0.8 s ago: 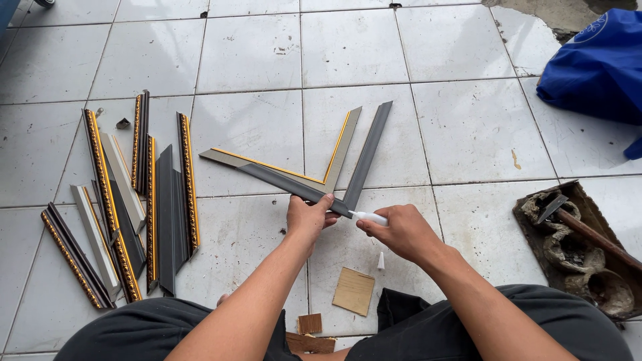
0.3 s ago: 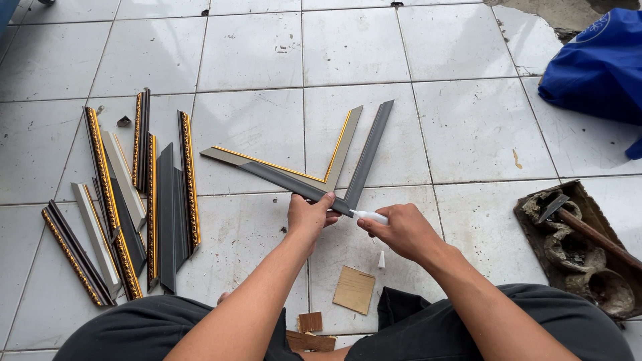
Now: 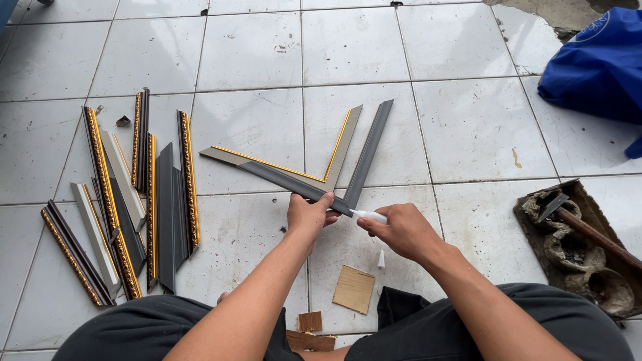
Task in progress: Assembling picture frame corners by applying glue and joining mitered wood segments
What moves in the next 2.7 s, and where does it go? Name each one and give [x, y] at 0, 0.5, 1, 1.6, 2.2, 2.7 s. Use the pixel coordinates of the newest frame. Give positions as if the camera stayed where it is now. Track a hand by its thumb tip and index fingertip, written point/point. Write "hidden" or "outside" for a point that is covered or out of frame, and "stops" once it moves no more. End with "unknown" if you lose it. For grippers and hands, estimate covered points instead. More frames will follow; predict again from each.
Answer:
small white glue bottle: [373, 217] [384, 205] [401, 209] [401, 212] [401, 212] hidden
left hand: [328, 195]/[312, 199] [328, 195]/[310, 199] [328, 194]/[308, 199] [325, 191]/[307, 197] [320, 189]/[305, 189] [329, 168]/[342, 183]
right hand: [359, 221]/[371, 237] [375, 207]/[377, 222] [409, 221]/[393, 207] [367, 245]/[334, 208] [352, 242]/[340, 206] [385, 188]/[371, 181]

